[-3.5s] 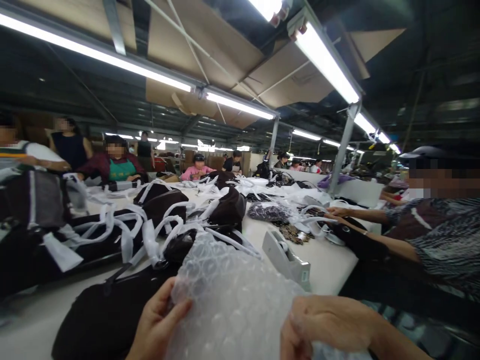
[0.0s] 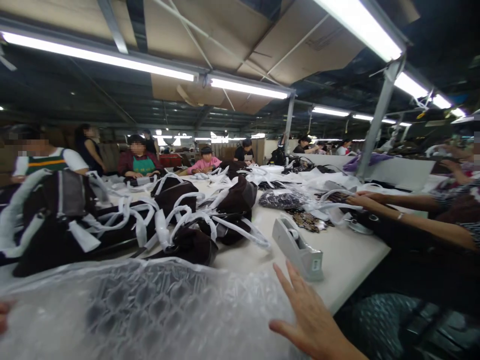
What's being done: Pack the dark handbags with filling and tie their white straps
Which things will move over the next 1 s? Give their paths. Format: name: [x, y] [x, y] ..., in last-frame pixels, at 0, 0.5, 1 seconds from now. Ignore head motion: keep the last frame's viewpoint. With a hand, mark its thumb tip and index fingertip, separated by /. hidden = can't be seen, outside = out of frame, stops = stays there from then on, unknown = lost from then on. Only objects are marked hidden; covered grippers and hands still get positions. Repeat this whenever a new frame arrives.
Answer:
clear bubble wrap sheet: hidden [157, 305] [227, 278]
right hand: [275, 323]/[277, 269] [293, 310]/[300, 299] [266, 298]/[250, 260]

